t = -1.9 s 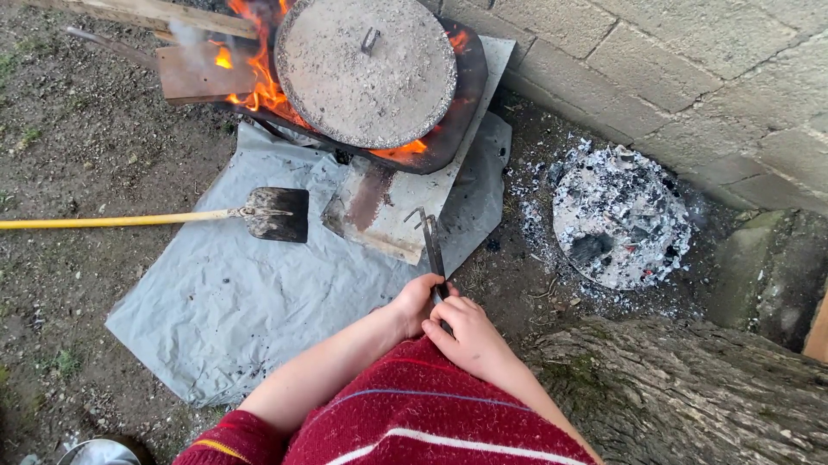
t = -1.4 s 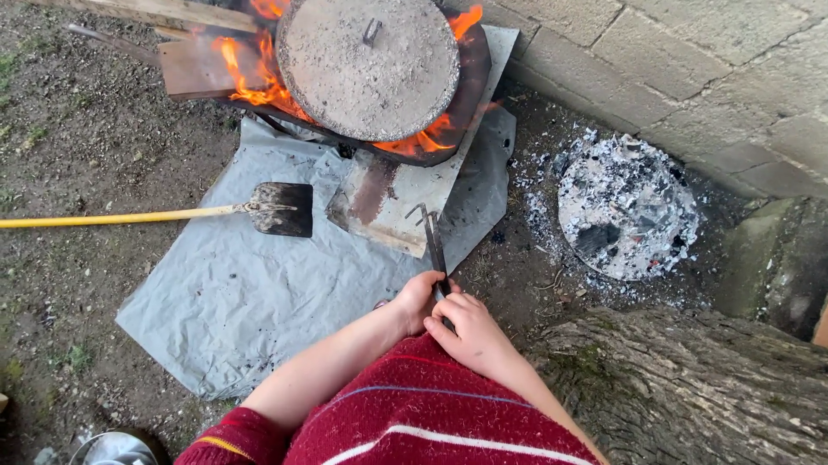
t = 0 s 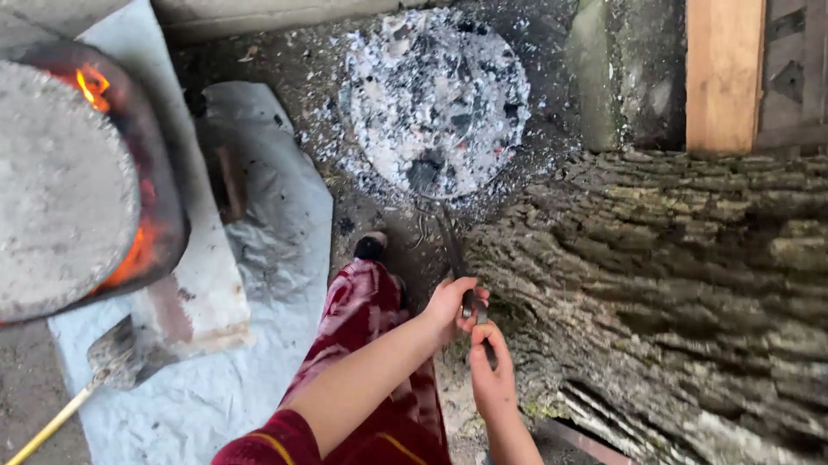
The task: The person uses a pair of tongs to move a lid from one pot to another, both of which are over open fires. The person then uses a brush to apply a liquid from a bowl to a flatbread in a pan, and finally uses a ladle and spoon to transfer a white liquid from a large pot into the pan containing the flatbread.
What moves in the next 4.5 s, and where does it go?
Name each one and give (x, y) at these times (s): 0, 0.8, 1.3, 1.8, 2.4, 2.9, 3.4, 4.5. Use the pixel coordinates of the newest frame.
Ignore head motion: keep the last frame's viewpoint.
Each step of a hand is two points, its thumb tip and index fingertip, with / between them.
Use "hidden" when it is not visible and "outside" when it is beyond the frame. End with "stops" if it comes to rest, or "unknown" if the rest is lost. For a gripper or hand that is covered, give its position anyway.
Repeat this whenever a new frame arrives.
metal tongs: (461, 274) (482, 122) (475, 109) (474, 95) (458, 122) (411, 183) (392, 219) hidden
round lid heaped with ash and embers: (437, 106) (437, 106) (441, 95) (443, 87) (428, 112) (392, 168) (374, 197) (403, 204)
left hand: (476, 278)/(482, 299) (497, 149)/(495, 158) (495, 133)/(493, 140) (499, 113)/(498, 121) (471, 141)/(471, 147) (419, 201)/(421, 205) (398, 230)/(403, 235) (389, 286)/(392, 284)
right hand: (478, 342)/(473, 346) (521, 116)/(503, 123) (524, 88)/(504, 97) (521, 77)/(505, 85) (496, 108)/(480, 122) (424, 189)/(414, 203) (401, 230)/(390, 242) (462, 298)/(435, 318)

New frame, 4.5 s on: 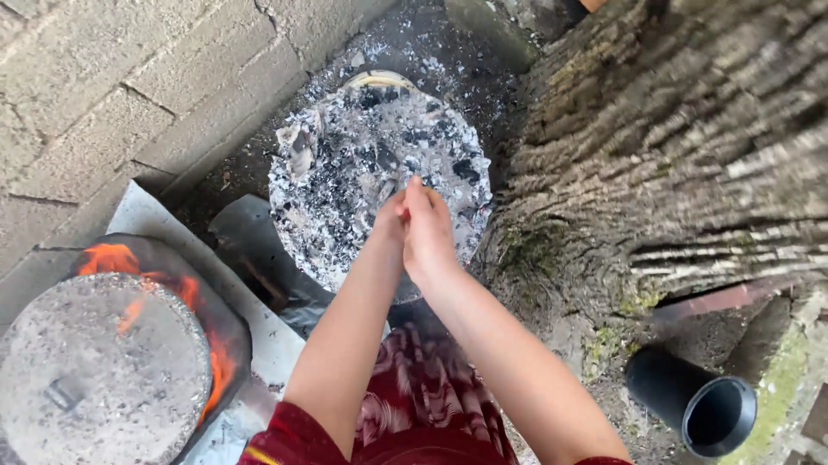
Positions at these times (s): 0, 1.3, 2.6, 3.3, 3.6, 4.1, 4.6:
round lid heaped with ash and embers: (379, 191) (501, 428) outside outside outside stops
left hand: (406, 258)/(410, 258) outside outside outside outside outside outside
right hand: (415, 177)/(409, 207) outside outside outside outside outside outside

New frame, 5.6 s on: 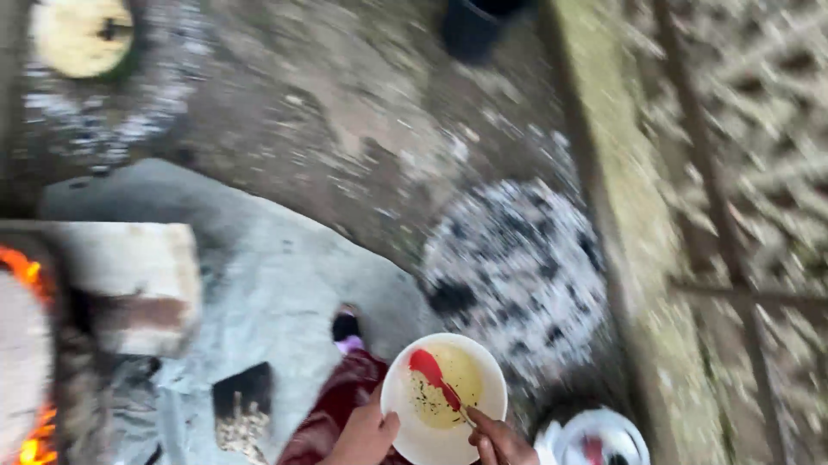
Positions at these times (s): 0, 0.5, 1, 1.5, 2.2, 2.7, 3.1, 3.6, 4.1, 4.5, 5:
white bowl: (444, 398) (197, 133) (46, 1) (70, 55) (86, 80) (80, 66) (83, 53) (58, 75) (53, 84) (50, 79) (63, 76)
red silicone brush: (448, 393) (267, 191) (147, 46) (163, 43) (192, 38) (206, 59) (158, 68) (88, 55) (106, 51) (122, 47) (141, 42)
left hand: (393, 415)/(389, 377) (169, 184)/(181, 173) (29, 41)/(47, 66) (65, 68)/(82, 86) (83, 77)/(97, 95) (81, 68)/(90, 87) (85, 64)/(93, 82) (68, 69)/(79, 88) (61, 77)/(72, 95) (59, 71)/(70, 90) (71, 75)/(80, 94)
right hand: (483, 437)/(472, 414) (207, 156)/(197, 145) outside outside (138, 14)/(145, 16) (137, 18)/(137, 27) (76, 19)/(70, 21) (54, 27)/(46, 29) unknown

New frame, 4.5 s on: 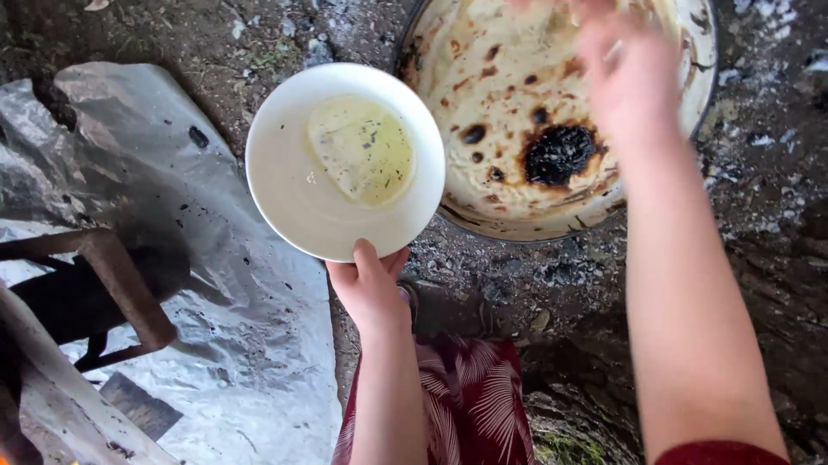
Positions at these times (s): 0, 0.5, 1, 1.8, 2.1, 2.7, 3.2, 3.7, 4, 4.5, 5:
white bowl: (345, 163) (372, 162) (375, 171) (357, 163) (380, 161) (441, 165) (391, 163) (364, 168) (348, 194) (353, 224) (297, 436)
red silicone brush: (512, 123) (527, 196) (625, 67) (476, 175) (617, 93) (489, 202) (526, 196) (553, 191) (490, 211) (580, 193) outside
left hand: (363, 250)/(342, 221) (372, 245)/(346, 223) (379, 250)/(357, 226) (376, 242)/(348, 227) (387, 242)/(361, 224) (419, 240)/(391, 213) (409, 247)/(379, 223) (379, 255)/(357, 230) (356, 273)/(332, 252) (340, 306)/(324, 275) outside/(239, 464)
right hand: (577, 56)/(569, 50) (581, 255)/(569, 228) (660, 96)/(635, 98) (501, 192)/(496, 186) (626, 149)/(621, 147) (516, 253)/(505, 237) (531, 200)/(514, 196) (570, 218)/(562, 213) (528, 213)/(513, 207) (581, 208)/(571, 249) outside

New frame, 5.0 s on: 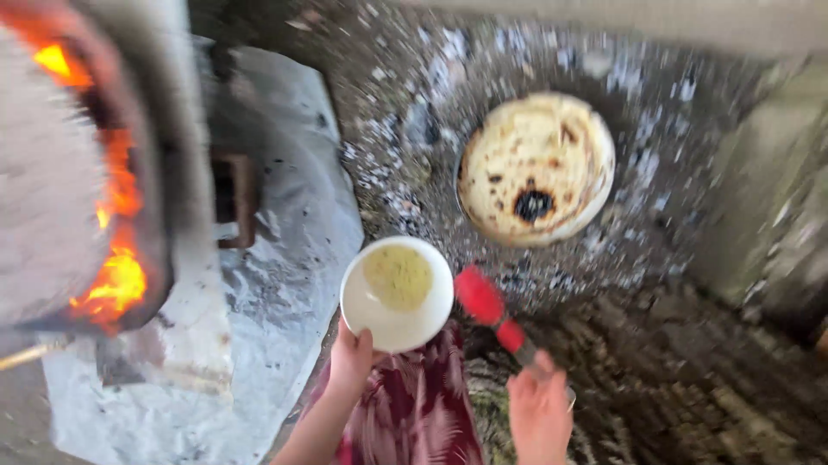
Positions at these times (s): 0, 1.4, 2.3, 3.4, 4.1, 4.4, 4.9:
white bowl: (397, 293) outside outside outside stops
red silicone brush: (510, 336) outside outside outside outside stops
left hand: (364, 335)/(352, 307) outside outside outside outside outside outside
right hand: (562, 376)/(542, 357) outside outside outside outside outside outside

